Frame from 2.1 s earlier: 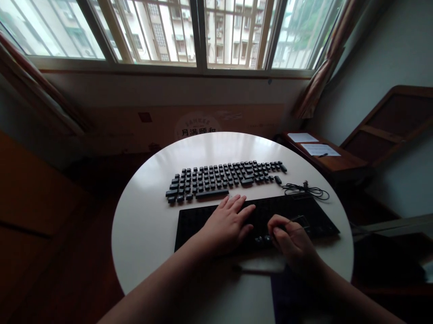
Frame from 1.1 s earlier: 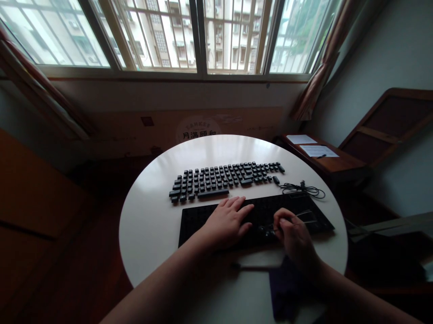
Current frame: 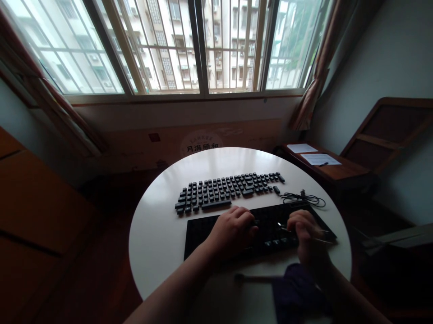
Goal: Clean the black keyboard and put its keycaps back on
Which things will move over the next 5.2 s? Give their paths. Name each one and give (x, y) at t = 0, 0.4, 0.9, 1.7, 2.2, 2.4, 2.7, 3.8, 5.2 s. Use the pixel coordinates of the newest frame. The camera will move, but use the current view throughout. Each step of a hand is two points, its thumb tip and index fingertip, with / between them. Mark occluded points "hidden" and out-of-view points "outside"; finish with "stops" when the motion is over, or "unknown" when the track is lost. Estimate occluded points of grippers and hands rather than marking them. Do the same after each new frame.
wire keycap puller: (302, 230) (289, 236) (281, 237) (267, 199) (251, 198) (250, 198) (255, 197) (299, 228) (289, 224)
black keycap: (255, 222) (256, 223) (256, 228) (248, 199) (236, 202) stops
left hand: (255, 228)/(254, 225) (255, 229)/(253, 225) (255, 234)/(255, 228) (249, 236)/(242, 238) (249, 239)/(242, 241) (249, 239)/(241, 241) (248, 239)/(240, 241) (255, 239)/(257, 217) (264, 218)/(256, 212)
right hand: (299, 224)/(292, 235) (275, 236)/(260, 229) (266, 236)/(259, 237) (251, 200)/(248, 200) (239, 202)/(236, 202) (238, 202)/(235, 202) (242, 195)/(239, 197) (286, 232)/(285, 235) (278, 230)/(278, 233)

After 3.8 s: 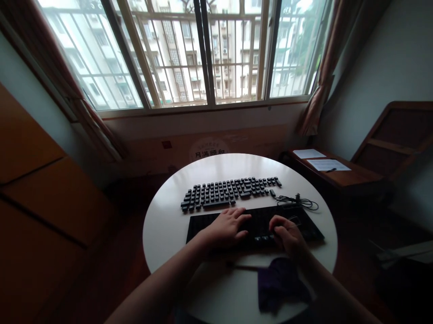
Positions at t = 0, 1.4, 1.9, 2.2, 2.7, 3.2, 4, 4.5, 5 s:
wire keycap puller: (284, 225) (276, 222) (273, 234) (278, 232) (284, 223) (289, 227) (268, 195) (255, 191) (257, 194)
black keycap: (258, 239) (258, 239) (258, 239) (258, 239) (262, 222) (263, 217) (253, 206) (243, 197) (238, 192)
left hand: (247, 234)/(251, 216) (257, 217)/(250, 212) (257, 217)/(250, 212) (257, 217)/(250, 212) (259, 212)/(254, 211) (267, 222)/(261, 219) (259, 210)/(251, 212) (246, 199)/(241, 203) (241, 191)/(237, 201)
right hand: (272, 229)/(272, 231) (266, 227)/(267, 230) (267, 237)/(267, 244) (269, 235)/(270, 242) (278, 220)/(280, 223) (281, 224)/(280, 227) (258, 192)/(248, 187) (245, 193)/(239, 189) (243, 195)/(237, 193)

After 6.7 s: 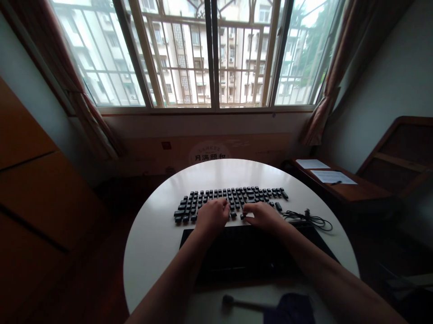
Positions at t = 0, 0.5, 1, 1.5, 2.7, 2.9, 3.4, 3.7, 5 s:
wire keycap puller: hidden hidden hidden hidden (294, 245) (289, 247) (293, 254) (303, 251) (274, 210)
black keycap: (273, 265) (273, 265) (273, 265) (273, 265) (273, 265) (273, 265) (273, 265) (278, 257) (250, 202)
left hand: (228, 205)/(227, 209) (231, 210)/(230, 214) (231, 210)/(229, 214) (237, 217)/(233, 222) (240, 238)/(241, 245) (241, 239)/(242, 245) (240, 238)/(241, 244) (244, 239)/(241, 245) (247, 207)/(242, 214)
right hand: (246, 219)/(243, 217) (245, 218)/(243, 216) (246, 215)/(242, 214) (248, 201)/(244, 202) (282, 244)/(281, 251) (278, 245)/(277, 253) (283, 254)/(281, 264) (297, 243)/(296, 249) (269, 209)/(265, 212)

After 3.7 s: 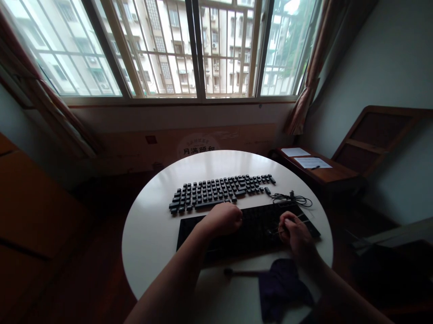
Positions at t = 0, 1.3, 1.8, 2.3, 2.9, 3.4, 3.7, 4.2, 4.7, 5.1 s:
wire keycap puller: (289, 224) (264, 192) (260, 199) (263, 193) (257, 202) (259, 199) stops
black keycap: (269, 232) (242, 187) (237, 192) (236, 195) (240, 196) (244, 195) (245, 200) (244, 201) (241, 199) (240, 199)
left hand: (238, 221)/(236, 227) (240, 192)/(235, 199) (239, 193)/(237, 199) (236, 190)/(234, 201) (242, 195)/(240, 203) (241, 218)/(236, 222) stops
right hand: (283, 218)/(283, 224) (259, 192)/(256, 195) (251, 200)/(248, 204) (257, 187)/(248, 188) (242, 201)/(237, 197) (246, 197)/(244, 194) (246, 202)/(243, 199) (247, 200)/(243, 200) (244, 201)/(240, 199) (248, 197)/(239, 195)

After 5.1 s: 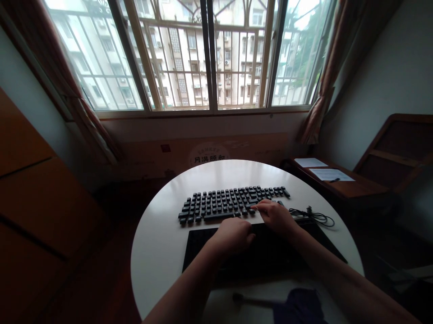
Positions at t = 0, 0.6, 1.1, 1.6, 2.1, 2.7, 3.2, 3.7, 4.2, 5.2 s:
wire keycap puller: (273, 214) (320, 230) (306, 238) (302, 245) (308, 249) (307, 245) (276, 204) (289, 200) (275, 216) (277, 213)
black keycap: hidden (287, 258) (287, 258) (287, 258) (287, 258) (279, 244) (250, 206) (248, 208) (255, 210) (262, 212)
left hand: (253, 238)/(248, 239) (257, 239)/(250, 241) (259, 242)/(251, 244) (259, 243)/(251, 245) (259, 244)/(251, 244) (270, 237)/(258, 240) (254, 210)/(250, 216) (249, 211)/(247, 216) (255, 210)/(259, 206) (266, 241)/(259, 243)
right hand: (260, 210)/(250, 208) (324, 211)/(295, 219) (293, 234)/(296, 246) (291, 242)/(293, 256) (297, 244)/(297, 259) (301, 235)/(298, 245) (262, 200)/(263, 209) (284, 198)/(274, 204) (257, 214)/(250, 207) (265, 215)/(261, 211)

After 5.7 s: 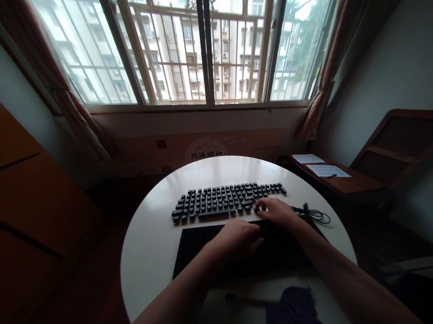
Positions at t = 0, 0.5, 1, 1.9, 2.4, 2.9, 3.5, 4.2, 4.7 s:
wire keycap puller: (271, 211) (270, 211) (310, 195) (312, 242) (303, 242) (312, 251) (327, 245) (285, 218) (269, 212)
black keycap: hidden hidden hidden (292, 256) (292, 256) (292, 256) (300, 248) (257, 217) (245, 206)
left hand: (261, 243)/(253, 244) (262, 244)/(253, 244) (260, 242)/(251, 243) (267, 257)/(271, 231) (269, 256)/(271, 231) (268, 256)/(271, 231) (268, 255)/(271, 231) (263, 220)/(259, 224) (246, 206)/(242, 218)
right hand: (259, 212)/(256, 208) (257, 209)/(254, 204) (323, 181)/(288, 177) (303, 234)/(303, 248) (293, 235)/(292, 245) (303, 242)/(299, 252) (319, 233)/(317, 245) (277, 214)/(271, 224) (264, 212)/(255, 216)

